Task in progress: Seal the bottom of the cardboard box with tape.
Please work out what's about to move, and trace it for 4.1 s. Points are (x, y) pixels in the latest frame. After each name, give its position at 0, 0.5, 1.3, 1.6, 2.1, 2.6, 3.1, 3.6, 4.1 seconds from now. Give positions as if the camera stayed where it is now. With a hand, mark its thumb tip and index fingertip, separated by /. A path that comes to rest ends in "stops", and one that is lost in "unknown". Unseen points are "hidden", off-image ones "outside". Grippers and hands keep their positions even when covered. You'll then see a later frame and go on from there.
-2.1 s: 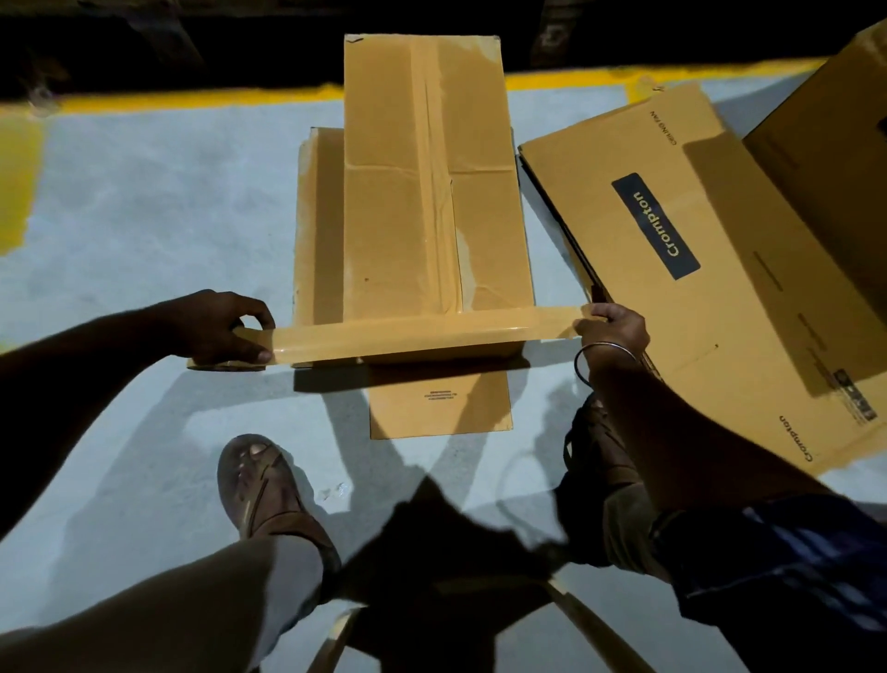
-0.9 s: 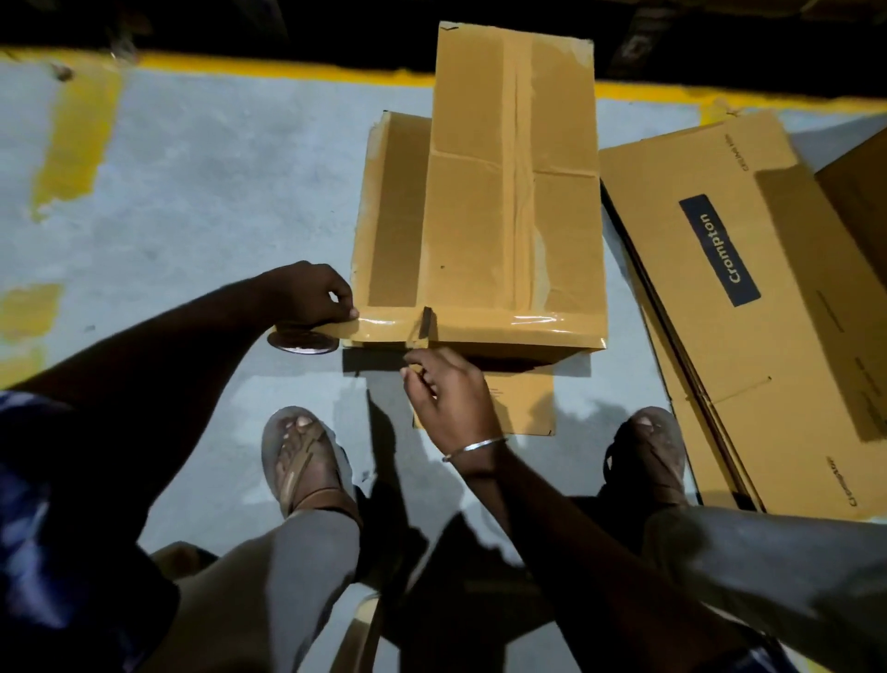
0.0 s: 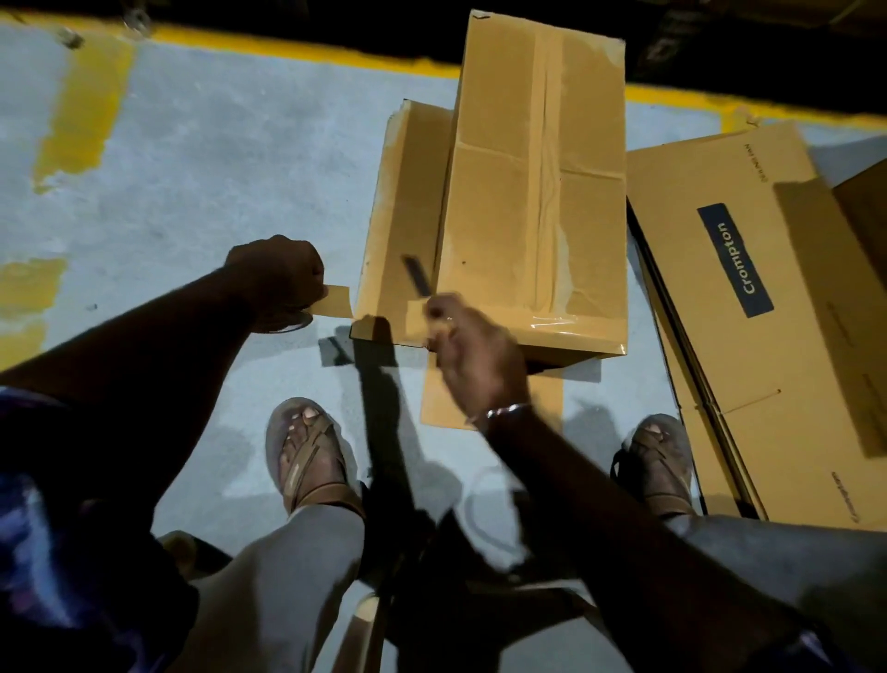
roll of brown packing tape: (281, 314) (296, 312) (302, 312) (307, 313) (314, 314) (326, 313) (321, 314) (320, 314) (344, 298)
cutter blade with tape-wrapped handle: (427, 294) (492, 244) stops
left hand: (324, 288)/(315, 291) (338, 290)/(326, 295) (346, 290)/(332, 296) (354, 293)/(337, 297) (362, 294)/(346, 299) (371, 295)/(356, 302) (368, 294)/(353, 301) (369, 293)/(357, 298) (391, 288)/(366, 273)
right hand: (439, 325)/(430, 300) (483, 275)/(479, 268) (431, 317)/(431, 281) (447, 326)/(441, 302) (550, 336)/(568, 327) (564, 338)/(604, 332) (612, 364)/(604, 349) (573, 386)/(572, 379) (524, 259)/(542, 255)

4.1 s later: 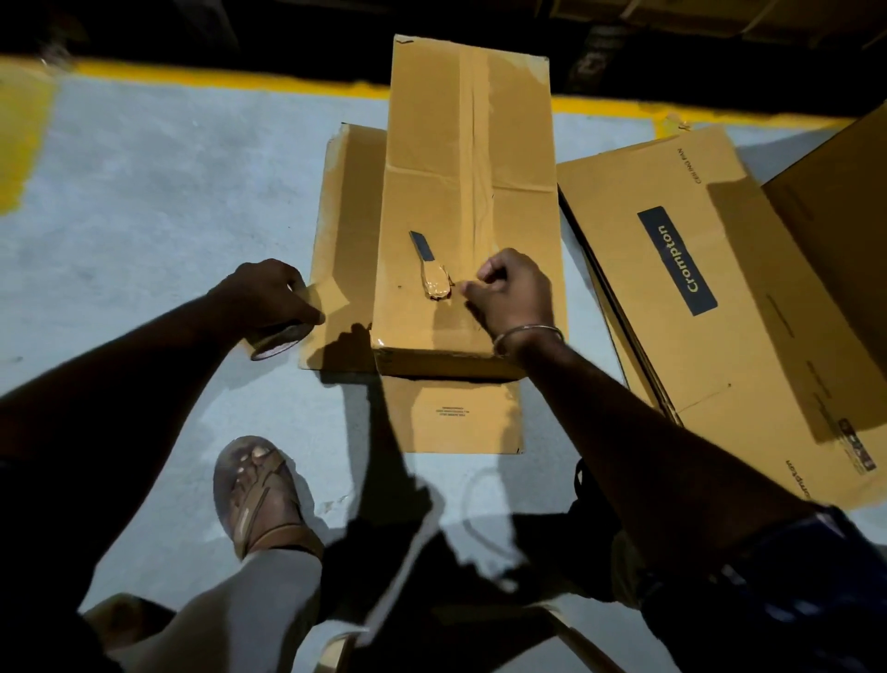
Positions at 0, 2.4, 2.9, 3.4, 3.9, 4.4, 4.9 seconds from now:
brown cardboard box: (468, 215) (464, 286) (463, 303) (384, 224) (447, 228) (443, 216) (442, 211)
roll of brown packing tape: (277, 333) (411, 104) (446, 128) (294, 54) (330, 292) (351, 290) (458, 263)
cutter blade with tape-wrapped handle: (431, 268) (459, 352) (472, 282) (485, 212) (581, 253) (563, 277) (669, 91)
left hand: (326, 319)/(300, 305) (434, 137)/(417, 90) (466, 162)/(471, 129) (330, 91)/(304, 40) (358, 272)/(328, 266) (372, 274)/(341, 265) (521, 295)/(485, 240)
right hand: (457, 280)/(474, 275) (436, 365)/(448, 345) unknown

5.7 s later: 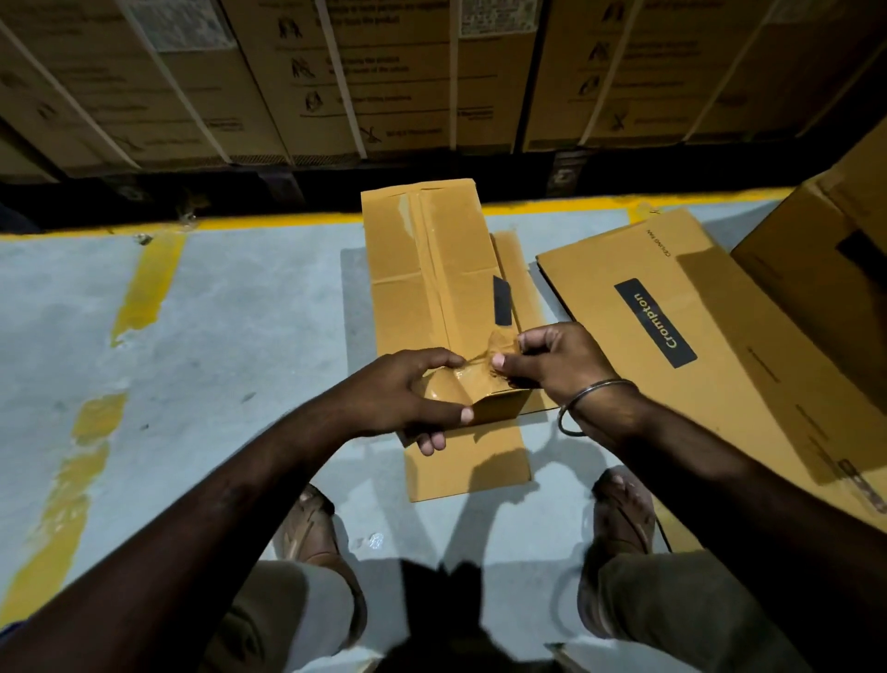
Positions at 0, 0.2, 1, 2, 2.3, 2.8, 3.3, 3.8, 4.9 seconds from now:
roll of brown packing tape: (441, 394) (404, 403) (278, 425) (279, 438) (277, 439) (270, 430) (288, 389) (286, 406) (307, 404)
cutter blade with tape-wrapped handle: (503, 322) (540, 334) (593, 352) (415, 401) (354, 429) (368, 481) (442, 340) stops
left hand: (469, 416)/(468, 361) (422, 423)/(435, 349) (308, 427)/(309, 416) (309, 428)/(305, 427) (320, 421)/(299, 432) (312, 406)/(299, 417) (319, 361)/(306, 377) (318, 376)/(307, 391) (340, 376)/(333, 379)
right hand: (491, 363)/(499, 364) (529, 355)/(540, 357) (579, 368)/(595, 373) (414, 416)/(420, 429) (351, 445)/(362, 445) (365, 485)/(373, 487) (437, 358)/(457, 347) (386, 444)/(385, 407) (379, 435)/(372, 414)

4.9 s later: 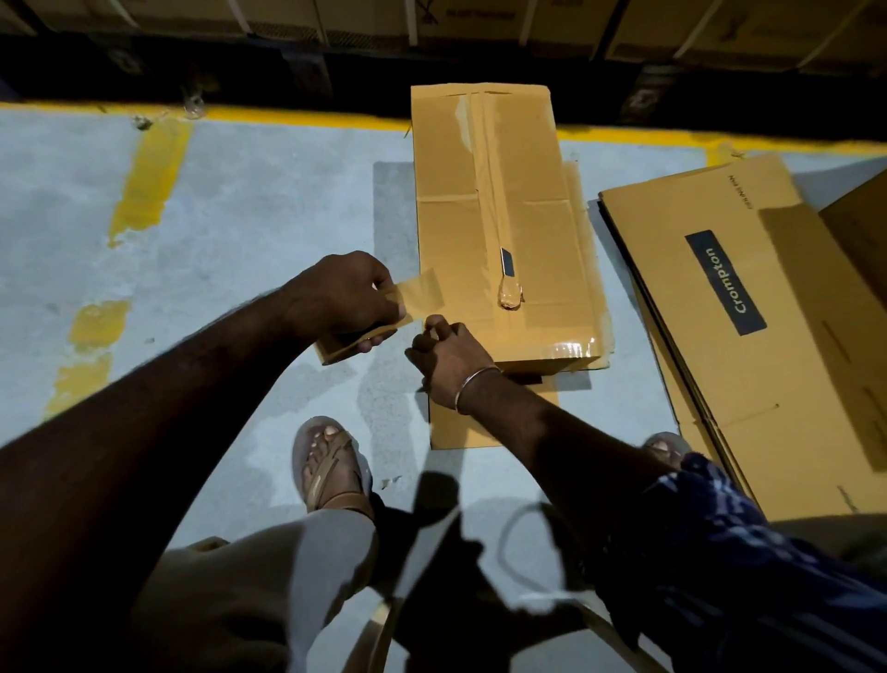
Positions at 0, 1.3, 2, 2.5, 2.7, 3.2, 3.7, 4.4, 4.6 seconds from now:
roll of brown packing tape: (360, 333) (354, 335) (359, 337) (369, 336) (368, 340) (374, 339) (376, 341) (380, 338) (381, 335)
left hand: (402, 303)/(393, 307) (401, 310)/(391, 309) (407, 312)/(396, 312) (418, 314)/(408, 310) (413, 317)/(403, 315) (419, 320)/(411, 317) stops
right hand: (425, 378)/(416, 353) (424, 355)/(416, 341) (489, 349)/(499, 332) (515, 383)/(523, 388) (507, 394)/(503, 366) (610, 355)/(598, 356) (552, 370)/(603, 351) (575, 384)/(562, 365) (616, 328)/(605, 319)

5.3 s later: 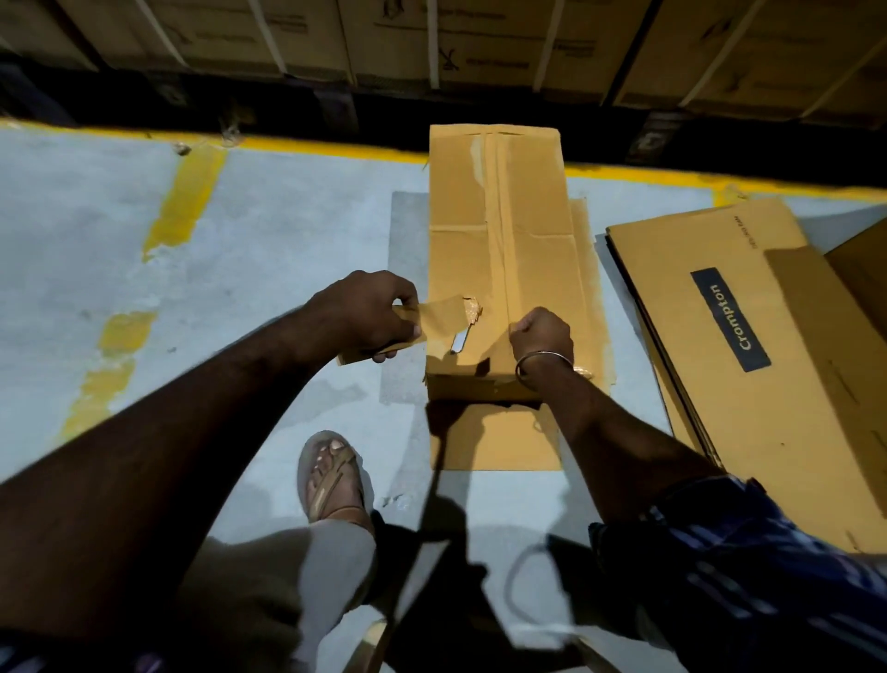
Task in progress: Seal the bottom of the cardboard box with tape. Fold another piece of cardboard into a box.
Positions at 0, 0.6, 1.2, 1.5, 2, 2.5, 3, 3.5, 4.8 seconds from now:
brown cardboard box: (502, 258) (502, 258) (502, 258) (502, 258) (502, 258) (502, 258) (502, 258) (502, 258) (611, 250)
roll of brown packing tape: (378, 339) (358, 330) hidden hidden outside outside outside hidden hidden
cutter blade with tape-wrapped handle: (466, 323) (470, 332) outside outside outside outside outside outside hidden
left hand: (418, 326)/(413, 323) (406, 318)/(400, 314) outside unknown
right hand: (521, 333)/(518, 328) (493, 332)/(494, 314) (76, 464)/(74, 487) outside outside outside outside outside (511, 261)/(534, 215)

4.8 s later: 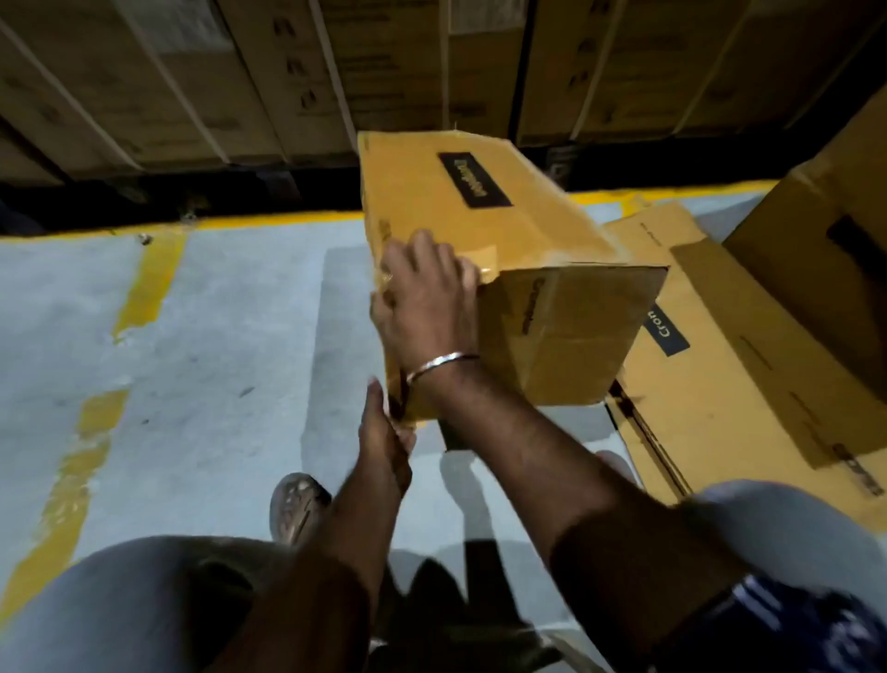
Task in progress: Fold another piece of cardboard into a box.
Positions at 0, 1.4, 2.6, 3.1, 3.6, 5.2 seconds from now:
brown cardboard box: (506, 271) (479, 300) (481, 358) (473, 366) (467, 368) (461, 378)
left hand: (382, 374)/(413, 388) (379, 432)/(375, 431) (434, 387)/(432, 389) (354, 412)/(355, 417) (366, 395)/(375, 393) unknown
right hand: (379, 293)/(390, 257) (488, 331)/(472, 313) unknown

